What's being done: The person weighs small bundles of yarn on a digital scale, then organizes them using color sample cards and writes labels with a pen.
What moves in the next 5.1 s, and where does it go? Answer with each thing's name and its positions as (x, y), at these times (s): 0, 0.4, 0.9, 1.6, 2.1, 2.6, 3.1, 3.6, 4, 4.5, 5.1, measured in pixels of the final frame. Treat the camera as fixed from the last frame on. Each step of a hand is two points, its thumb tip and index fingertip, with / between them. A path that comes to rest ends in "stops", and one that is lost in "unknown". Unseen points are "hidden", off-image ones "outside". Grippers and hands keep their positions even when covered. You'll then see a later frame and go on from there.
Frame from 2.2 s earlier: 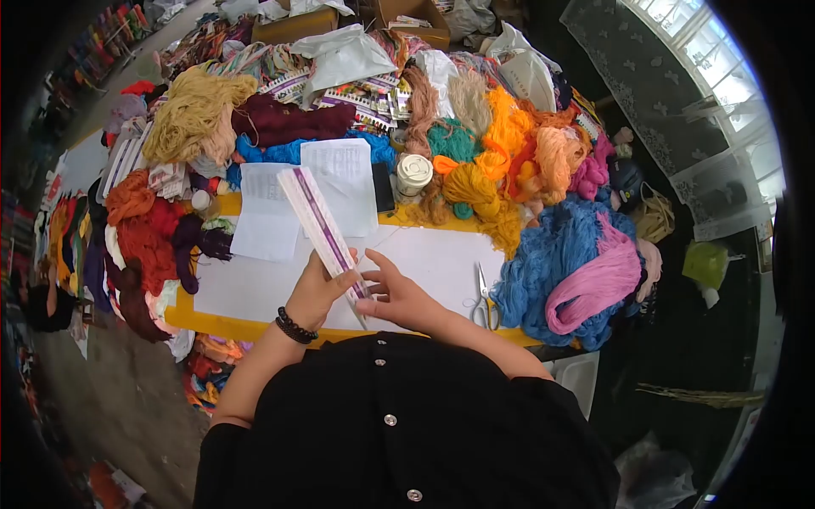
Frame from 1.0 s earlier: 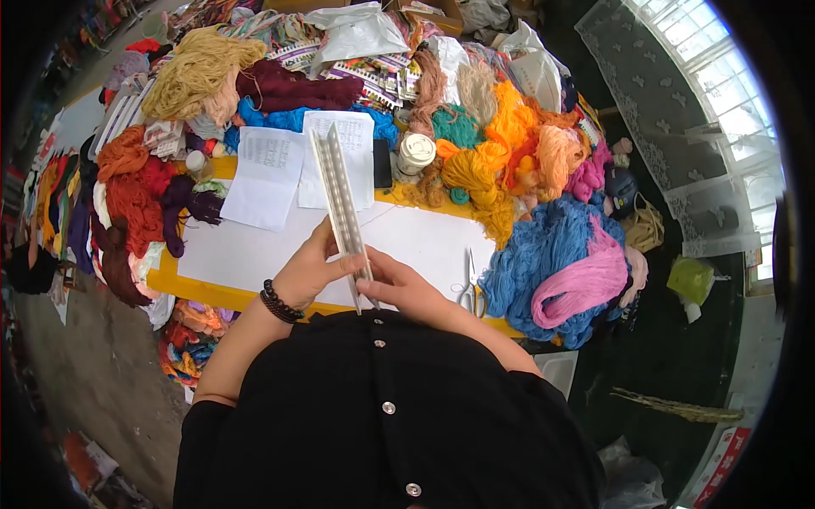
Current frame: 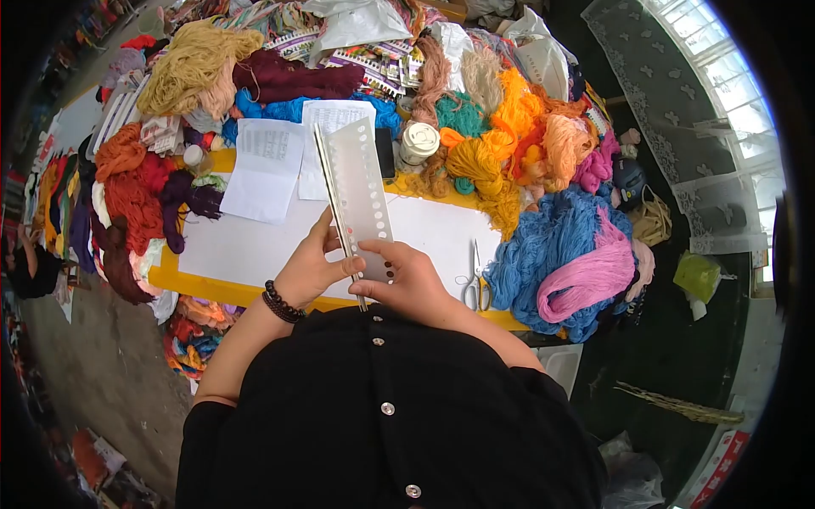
white and purple thread card: (360, 201) (360, 201) (363, 199) (360, 207) (359, 219) (323, 238) (389, 232) stops
white and purple thread card: hidden hidden (339, 212) (338, 223) (332, 229) (318, 244) stops
stack of white and purple thread cards: (339, 216) (335, 215) (333, 214) (319, 226) (283, 243) (235, 278) (220, 264) (195, 199) (86, 150) (107, 119) hidden
left hand: (366, 263)/(342, 204) (363, 260)/(346, 207) (364, 259)/(350, 209) (344, 257)/(343, 227) (286, 253)/(305, 246) (236, 283)/(246, 278) (211, 289)/(234, 257) (194, 247)/(200, 242) (87, 185)/(87, 183) (96, 142)/(96, 143) (112, 229)/(97, 232)
right hand: (354, 291)/(363, 247) (354, 288)/(363, 245) (359, 285)/(367, 242) (350, 283)/(359, 245) (352, 249)/(353, 249) (319, 263)/(328, 259) (297, 269)/(308, 270) (211, 226)/(215, 232) (223, 217)/(223, 192) (231, 218)/(230, 196) (231, 218)/(228, 195)

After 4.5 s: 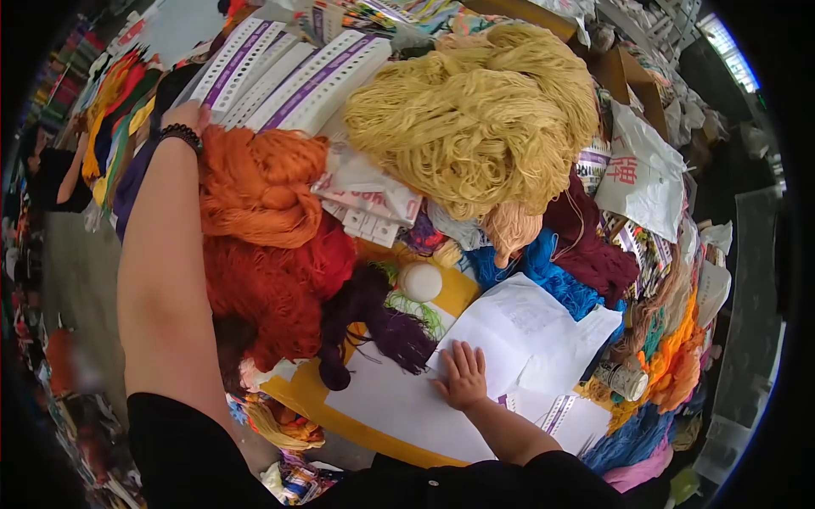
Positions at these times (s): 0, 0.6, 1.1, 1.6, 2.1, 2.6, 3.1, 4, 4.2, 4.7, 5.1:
black pen: hidden hidden hidden hidden hidden hidden hidden (491, 489) (517, 498) (573, 470) (576, 412)
left hand: (196, 102)/(195, 103) (244, 388)/(201, 376) (377, 451)/(364, 442) (340, 391)/(341, 386) (308, 362)/(309, 357) (307, 343)/(306, 338) (312, 336)/(307, 331) (476, 501)/(486, 490) (499, 503)/(499, 493) (476, 467)/(469, 468) (471, 455)/(463, 452)
right hand: (436, 382)/(445, 352) (435, 380)/(443, 352) (444, 462)/(438, 451) (436, 476)/(435, 462) (431, 471)/(432, 455) (430, 471)/(434, 453) (432, 471)/(438, 452) (478, 497)/(477, 493) (509, 502)/(504, 501) (575, 468)/(568, 464) (572, 410)/(569, 409)

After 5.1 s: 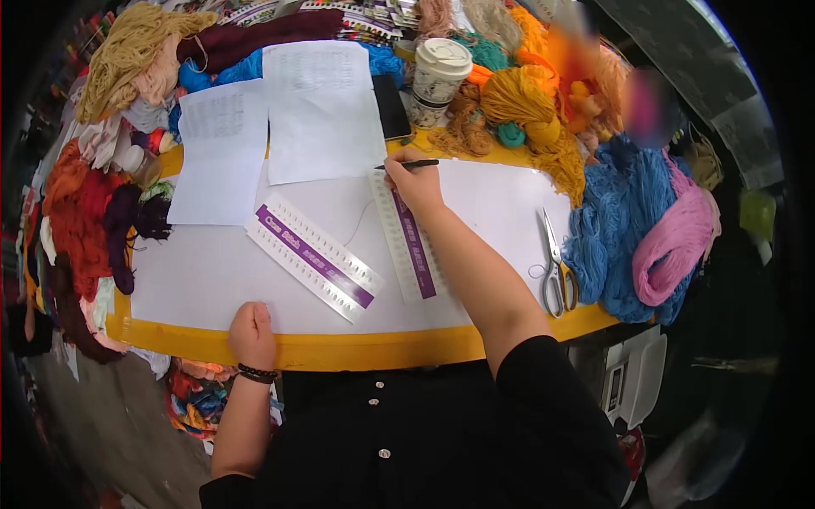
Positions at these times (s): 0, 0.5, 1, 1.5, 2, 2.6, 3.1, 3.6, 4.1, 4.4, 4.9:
black pen: (407, 164) (400, 172) (447, 221) (431, 269) (419, 259) (447, 311) (456, 321) (388, 387) (381, 397) (370, 406) (359, 409)
right hand: (389, 163)/(389, 168) (381, 171)/(383, 175) (418, 217)/(419, 224) (411, 263)/(411, 263) (403, 253)/(403, 255) (425, 306)/(426, 308) (431, 317)/(429, 319) (359, 383)/(360, 388) (343, 400)/(342, 410) (347, 433)/(327, 396) (425, 497)/(386, 343)

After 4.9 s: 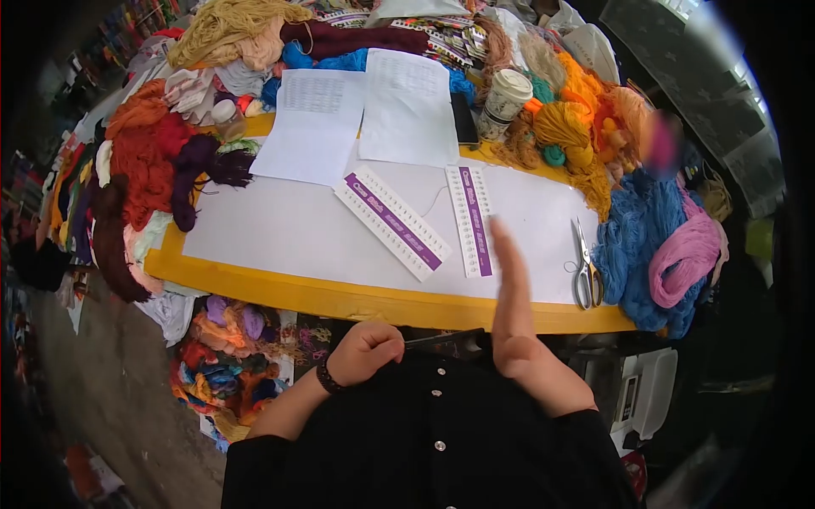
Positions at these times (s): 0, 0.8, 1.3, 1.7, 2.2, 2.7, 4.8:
white and purple thread card: (474, 221) (474, 221) (474, 221) (477, 218) (512, 205) (528, 214) (528, 214)
white and purple thread card: (392, 223) (392, 223) (392, 223) (392, 223) (392, 223) (393, 226) (370, 244)
black pen: (436, 338) (331, 330) (195, 299) hidden hidden hidden hidden
brown yarn bundle: (518, 143) (518, 143) (518, 143) (518, 143) (518, 143) (518, 143) (547, 44)
left hand: (400, 343)/(396, 356) (317, 337)/(317, 325) (203, 295)/(201, 297) (221, 292)/(216, 289) (260, 327)/(261, 317) (368, 228)/(378, 227) (382, 237)/(382, 231)
right hand: (540, 344)/(502, 230) (353, 317)/(340, 282) (427, 274)/(426, 265) (461, 271)/(467, 255) (508, 229)/(507, 210) (423, 274)/(426, 246) (583, 5)/(576, 5)

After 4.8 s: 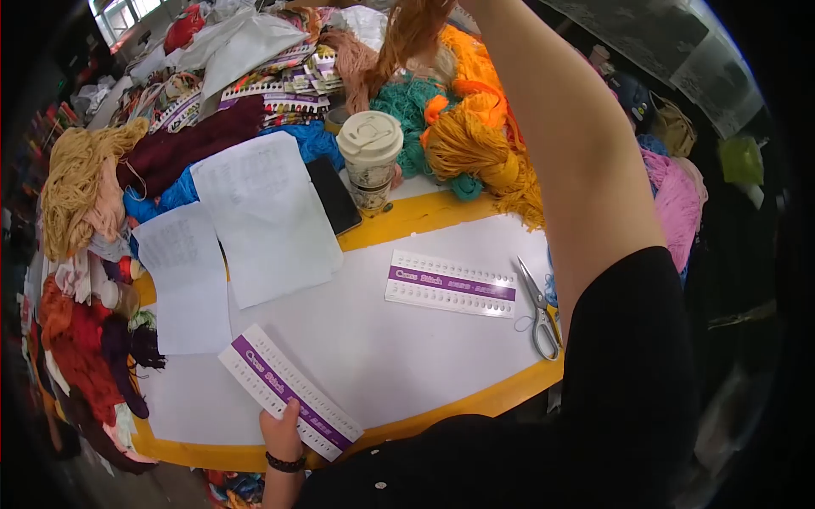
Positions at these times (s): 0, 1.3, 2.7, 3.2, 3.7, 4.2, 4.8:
white and purple thread card: (290, 393) (326, 410) (325, 396) stops
brown yarn bundle: (410, 36) (419, 90) (419, 90) (419, 90) (419, 90) hidden hidden
large pink yarn skein: (675, 210) (675, 210) (675, 210) (666, 221) (633, 363) hidden outside
left hand: (292, 401)/(291, 390) (316, 456)/(308, 436) (227, 397)/(207, 378) (231, 421)/(216, 404) unknown
right hand: outside (346, 442)/(342, 434) (594, 323)/(614, 308) (650, 288)/(654, 278) unknown

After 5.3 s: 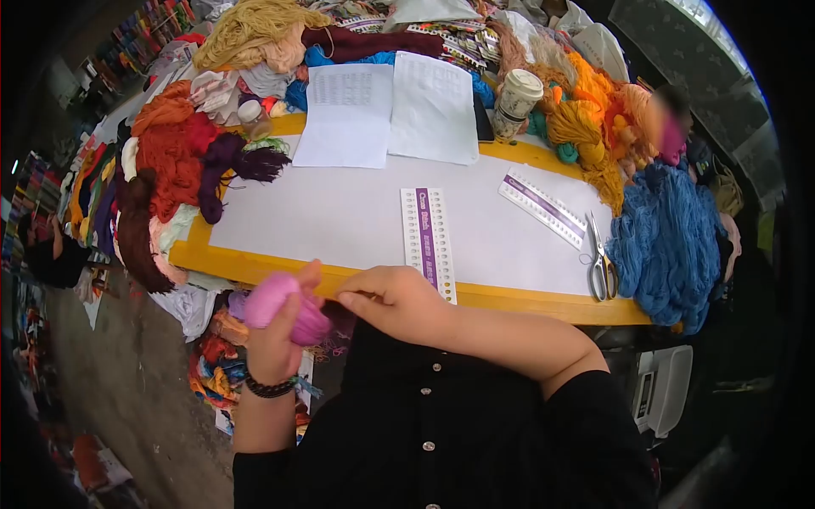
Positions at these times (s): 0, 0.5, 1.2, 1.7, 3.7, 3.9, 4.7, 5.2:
large pink yarn skein: (288, 309) (344, 290) (376, 290) (376, 294) hidden (373, 343) (393, 348) (395, 350)
small pink yarn bundle: hidden hidden hidden hidden hidden (726, 396) (678, 392) (677, 390)
left hand: (290, 298)/(296, 268) (362, 282)/(372, 264) (394, 278)/(400, 256) (393, 284)/(401, 269) unknown
right hand: (346, 301)/(342, 298) (417, 274)/(409, 275) (413, 280)/(406, 282) (410, 281)/(401, 284) unknown

